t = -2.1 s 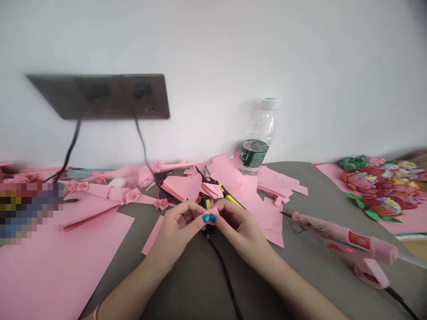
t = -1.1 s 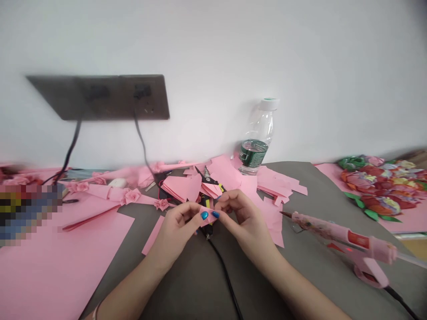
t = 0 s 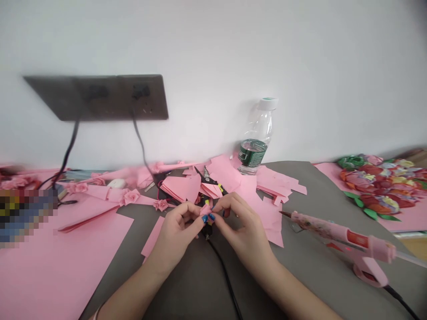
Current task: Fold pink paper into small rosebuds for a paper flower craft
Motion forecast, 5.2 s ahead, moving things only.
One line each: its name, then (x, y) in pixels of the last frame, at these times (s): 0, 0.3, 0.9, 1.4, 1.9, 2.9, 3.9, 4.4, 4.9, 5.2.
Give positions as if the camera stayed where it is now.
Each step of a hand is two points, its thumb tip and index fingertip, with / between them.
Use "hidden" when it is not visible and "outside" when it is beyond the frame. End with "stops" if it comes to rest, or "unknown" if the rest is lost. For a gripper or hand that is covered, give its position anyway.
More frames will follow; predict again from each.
left hand: (208, 215)/(203, 222) (209, 215)/(204, 221) (208, 214)/(207, 216) (211, 219)/(208, 222) (211, 221)/(205, 225) (208, 223)/(204, 229) (207, 213)/(210, 215) (207, 215)/(212, 213) (211, 212)/(209, 225) (211, 212)/(211, 224)
right hand: (215, 211)/(215, 217) (215, 212)/(217, 218) (214, 212)/(210, 219) (216, 211)/(216, 218) (217, 213)/(215, 226) (220, 212)/(218, 222) (213, 209)/(215, 215) (210, 211)/(219, 221) (216, 205)/(220, 224) (210, 211)/(216, 229)

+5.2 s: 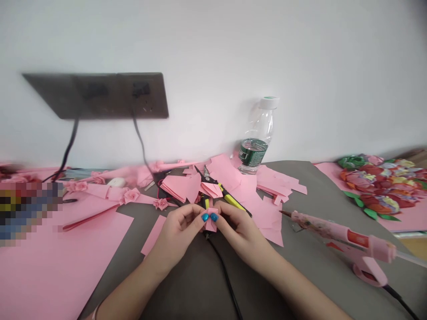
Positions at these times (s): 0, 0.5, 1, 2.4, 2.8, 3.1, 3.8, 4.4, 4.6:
small folded pink paper piece: (211, 219) (211, 217) (212, 216) (210, 210) (209, 214) (208, 216) (208, 206) (204, 205) (203, 205)
left hand: (211, 211)/(211, 223) (215, 216)/(211, 226) (211, 214)/(210, 224) (208, 212)/(208, 214) (205, 207)/(207, 216) (210, 210)/(205, 219) (204, 213)/(207, 217) (200, 210)/(197, 202) (199, 208)/(193, 198)
right hand: (210, 210)/(216, 228) (211, 211)/(215, 228) (213, 208)/(214, 225) (214, 206)/(222, 207) (215, 207)/(216, 220) (207, 215)/(213, 222) (215, 209)/(216, 212) (214, 211)/(216, 215) (213, 214)/(214, 216)

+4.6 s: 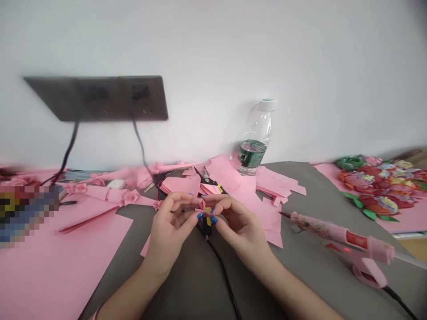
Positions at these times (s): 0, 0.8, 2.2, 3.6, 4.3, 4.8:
small folded pink paper piece: (202, 207) (204, 212) (206, 216) (208, 218) (202, 216) (203, 219)
left hand: (198, 210)/(192, 199) (201, 214)/(198, 203) (203, 211)/(206, 206) (207, 216)/(206, 213) (204, 209)/(199, 220) (206, 210)/(198, 222)
right hand: (213, 215)/(214, 218) (213, 213)/(216, 207) (214, 213)/(208, 220) (212, 211)/(216, 220) (204, 223)/(203, 221) (204, 221)/(206, 225)

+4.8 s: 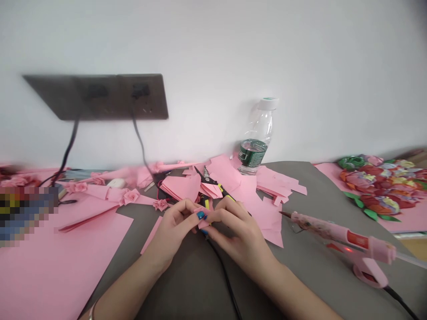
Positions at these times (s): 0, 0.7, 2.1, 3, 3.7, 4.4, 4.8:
small folded pink paper piece: (203, 219) (206, 212) (205, 213) (208, 219) (209, 210) (205, 215) (203, 216)
left hand: (206, 209)/(199, 221) (207, 209)/(199, 210) (209, 212)/(208, 213) (210, 220)/(198, 220) (210, 214)/(208, 209) (206, 212)/(198, 208) (205, 218)/(195, 216)
right hand: (205, 221)/(206, 224) (217, 217)/(215, 226) (213, 215)/(213, 220) (208, 210)/(211, 221) (211, 210)/(215, 220) (217, 212)/(216, 218) (212, 213)/(210, 219)

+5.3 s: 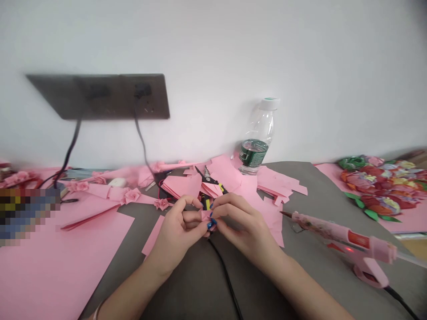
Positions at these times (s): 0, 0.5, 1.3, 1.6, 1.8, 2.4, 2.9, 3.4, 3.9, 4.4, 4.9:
left hand: (212, 219)/(201, 212) (213, 217)/(200, 208) (210, 215)/(204, 216) (207, 215)/(195, 212) (211, 218)/(199, 210) (212, 222)/(200, 217) (204, 213)/(192, 212) (207, 215)/(199, 210) (206, 214)/(204, 220) (210, 215)/(207, 217) (211, 215)/(196, 210)
right hand: (218, 214)/(213, 224) (222, 218)/(212, 228) (214, 211)/(216, 217) (211, 212)/(215, 219) (216, 211)/(219, 224) (214, 213)/(218, 220) (216, 213)/(212, 212) (212, 214)/(209, 217) (213, 214)/(211, 221) (212, 212)/(214, 218) (220, 205)/(213, 207)

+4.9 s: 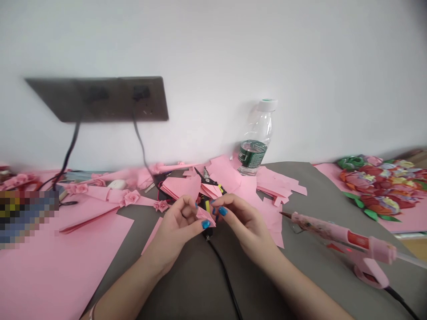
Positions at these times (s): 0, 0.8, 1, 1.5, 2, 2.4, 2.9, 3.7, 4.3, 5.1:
small folded pink paper piece: (206, 218) (212, 228) (209, 222) (206, 216) stops
left hand: (210, 217)/(195, 212) (218, 227)/(197, 222) (212, 219)/(195, 220) (207, 216)/(202, 218) (208, 217)/(208, 220) (207, 215)/(210, 218) (207, 216)/(209, 219) (202, 217)/(203, 222) (202, 217)/(210, 217) (203, 218)/(208, 223)
right hand: (219, 207)/(212, 209) (212, 217)/(207, 225) (214, 216)/(204, 223) (211, 216)/(206, 217) (212, 214)/(216, 224) (213, 216)/(210, 212) (212, 215)/(204, 214) (211, 216)/(210, 206) (214, 214)/(212, 221) (215, 215)/(213, 221)

